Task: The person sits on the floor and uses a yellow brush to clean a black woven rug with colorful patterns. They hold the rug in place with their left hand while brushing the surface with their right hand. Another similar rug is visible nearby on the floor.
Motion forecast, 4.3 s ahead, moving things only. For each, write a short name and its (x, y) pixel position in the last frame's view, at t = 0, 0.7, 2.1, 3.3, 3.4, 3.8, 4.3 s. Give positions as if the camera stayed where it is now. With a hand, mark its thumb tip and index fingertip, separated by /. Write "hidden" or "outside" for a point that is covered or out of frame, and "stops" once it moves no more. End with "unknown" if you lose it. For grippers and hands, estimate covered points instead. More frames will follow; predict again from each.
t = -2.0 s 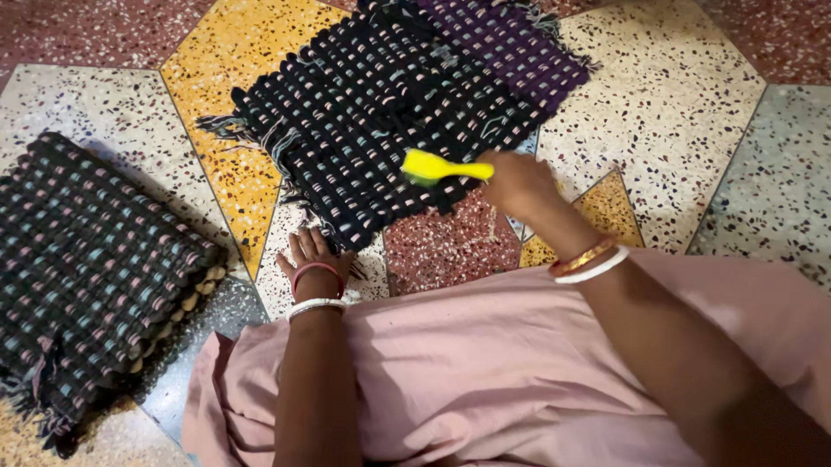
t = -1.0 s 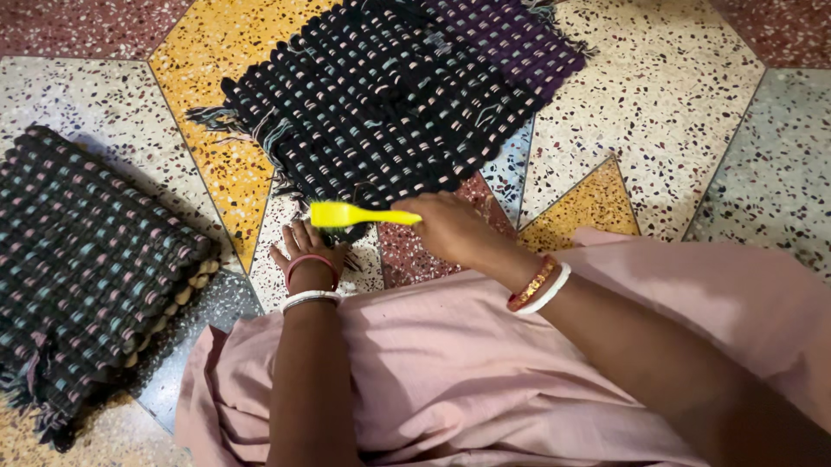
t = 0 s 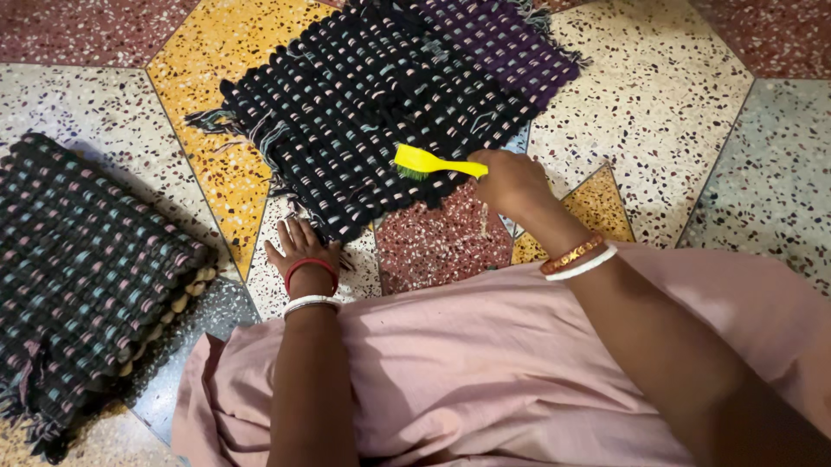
yellow scrub brush: (441, 163) (443, 168) (460, 166) (417, 192) (445, 173) (487, 152) (430, 177)
black and purple woven rug: (390, 102) (390, 102) (396, 107) (394, 106) (394, 106) (394, 106) (378, 123)
left hand: (336, 240)/(300, 217) (333, 239)/(300, 214) (394, 231)/(343, 210) (392, 230)/(340, 207) (391, 232)/(340, 208) (383, 224)/(332, 209) (398, 220)/(360, 191)
right hand: (484, 187)/(471, 164) (484, 177)/(470, 160) (507, 186)/(488, 168) (459, 207)/(440, 186) (491, 193)/(473, 175) (529, 170)/(514, 156) (477, 198)/(460, 180)

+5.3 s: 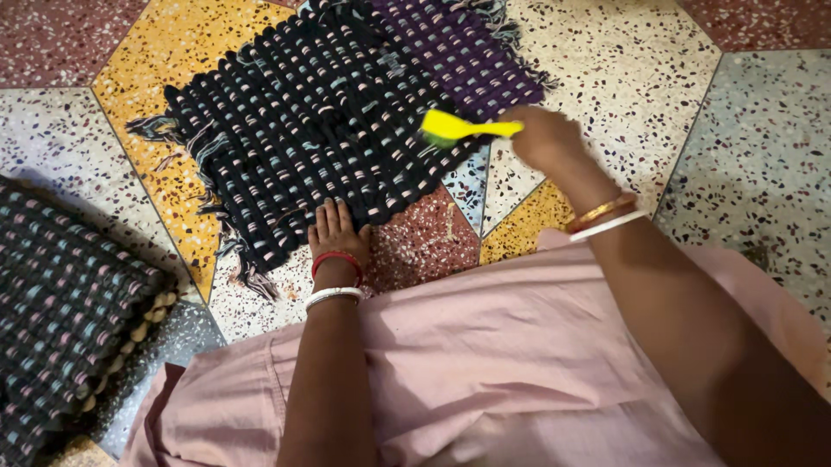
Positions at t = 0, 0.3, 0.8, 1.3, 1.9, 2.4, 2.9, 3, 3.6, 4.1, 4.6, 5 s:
yellow scrub brush: (473, 128) (435, 143) (494, 122) (450, 147) (428, 170) (419, 156) (487, 120) (448, 135) (484, 124) (466, 140) (410, 165) (504, 115)
left hand: (368, 224)/(338, 200) (368, 224)/(338, 200) (367, 224)/(339, 200) (366, 225)/(336, 200) (365, 224)/(336, 200) (352, 211)/(319, 197) (375, 217)/(336, 193) (375, 216)/(337, 193) (376, 215)/(340, 191) (375, 214)/(339, 190) (373, 210)/(337, 188) (367, 205)/(333, 184)
right hand: (518, 136)/(503, 121) (485, 157)/(466, 142) (534, 131)/(518, 116) (503, 150)/(488, 138) (476, 174)/(458, 163) (466, 170)/(453, 153) (526, 133)/(513, 121) (492, 153)/(476, 140) (528, 136)/(515, 123) (515, 143)/(503, 138) (459, 173)/(443, 158) (551, 122)/(539, 109)

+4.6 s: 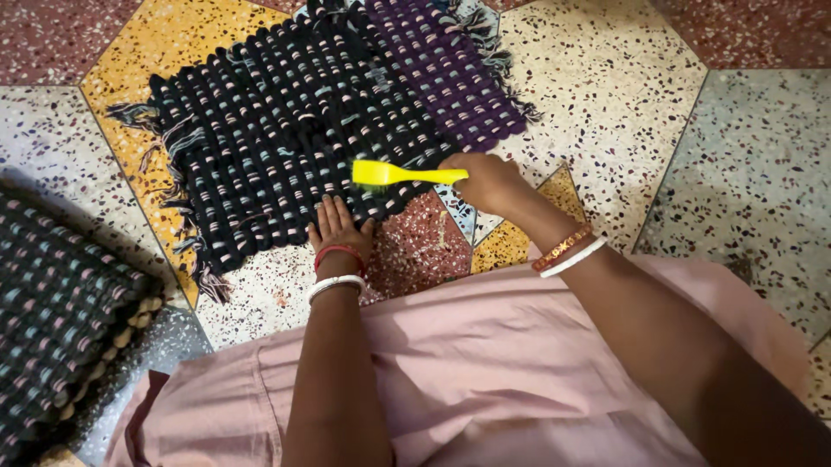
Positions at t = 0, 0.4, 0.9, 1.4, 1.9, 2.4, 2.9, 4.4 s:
yellow scrub brush: (409, 175) (503, 127) (438, 161) (489, 139) (428, 177) (462, 140) (541, 116) (545, 117)
left hand: (370, 219)/(334, 196) (364, 214)/(330, 192) (396, 217)/(368, 193) (394, 220)/(372, 195) stops
right hand: (459, 184)/(443, 169) (551, 135)/(538, 123) (487, 180)/(475, 167) (536, 150)/(523, 137) (474, 184)/(460, 170) (507, 159)/(497, 146) (572, 134)/(564, 119) (580, 132)/(575, 118)

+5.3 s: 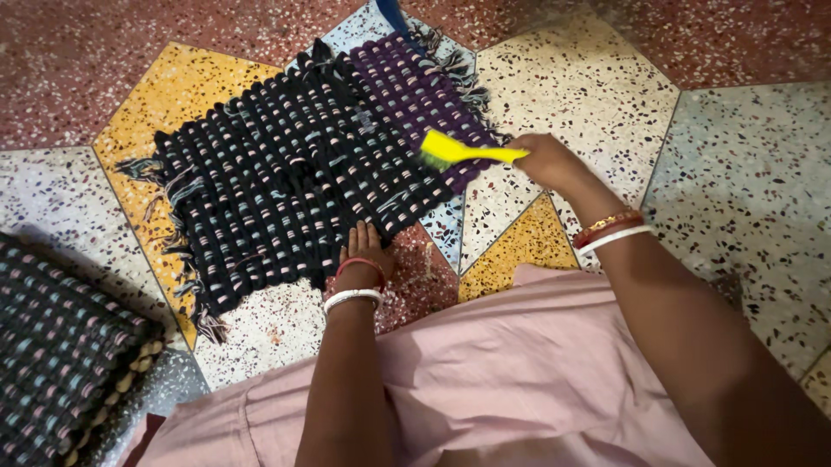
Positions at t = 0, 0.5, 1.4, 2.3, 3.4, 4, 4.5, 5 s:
yellow scrub brush: (473, 153) (509, 134) (447, 184) (525, 140) (532, 126) (482, 159) (504, 153) (363, 217)
black and purple woven rug: (316, 175) (316, 175) (316, 175) (316, 175) (316, 175) (335, 174) (353, 174) (343, 184)
left hand: (391, 245)/(368, 223) (389, 247)/(368, 223) (389, 247)/(368, 221) (391, 249)/(368, 221) (396, 250)/(368, 220) (425, 250)/(397, 220) (377, 249)/(369, 225) (301, 283)/(276, 254)
right hand: (516, 163)/(510, 155) (550, 150)/(544, 139) (490, 182)/(480, 180) (567, 147)/(558, 135) (573, 139)/(567, 124) (520, 173)/(503, 155) (542, 171)/(524, 149) (418, 216)/(401, 201)

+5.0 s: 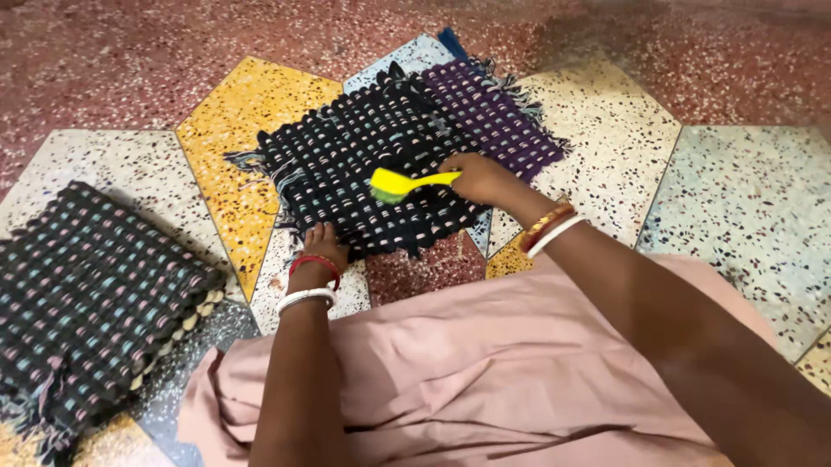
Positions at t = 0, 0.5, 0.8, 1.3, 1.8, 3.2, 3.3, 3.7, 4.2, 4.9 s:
yellow scrub brush: (415, 183) (407, 193) (415, 182) (418, 183) (421, 185) (410, 185) (432, 163) (378, 203) (393, 190) (410, 186)
black and purple woven rug: (400, 158) (394, 156) (399, 140) stops
right hand: (460, 183)/(446, 174) (450, 205)/(434, 190) (453, 202)/(443, 183) (454, 204)/(446, 185) (454, 209)/(454, 192) (446, 203)/(444, 185) (456, 191)/(458, 172) (416, 222)/(410, 204) (434, 205)/(423, 187) (448, 198)/(435, 182)

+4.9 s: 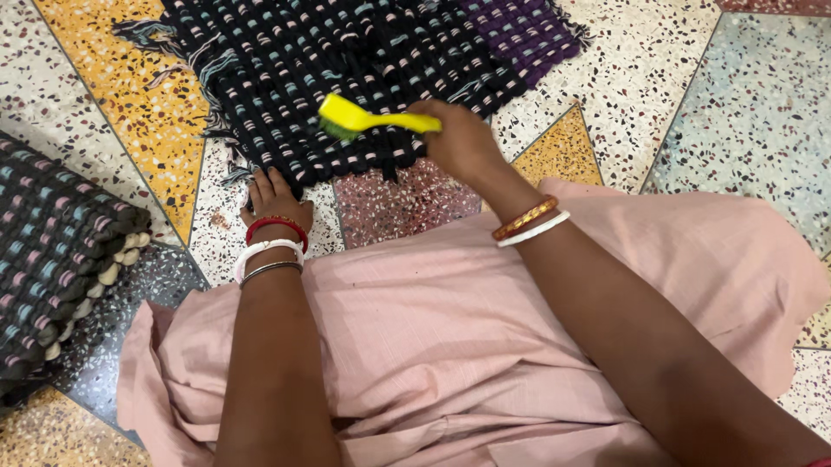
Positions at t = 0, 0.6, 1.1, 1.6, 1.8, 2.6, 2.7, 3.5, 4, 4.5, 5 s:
yellow scrub brush: (378, 119) (359, 128) (377, 108) (429, 68) (426, 79) (408, 85) (386, 90) (363, 106) (426, 84) (400, 103) (300, 156)
right hand: (430, 138)/(413, 114) (408, 145)/(388, 121) (426, 137)/(410, 112) (474, 101)/(461, 73) (471, 110)/(457, 81) (452, 111)/(435, 85) (433, 122)/(416, 96) (418, 136)/(400, 109) (469, 111)/(453, 87) (448, 121)/(434, 98) (348, 171)/(325, 145)

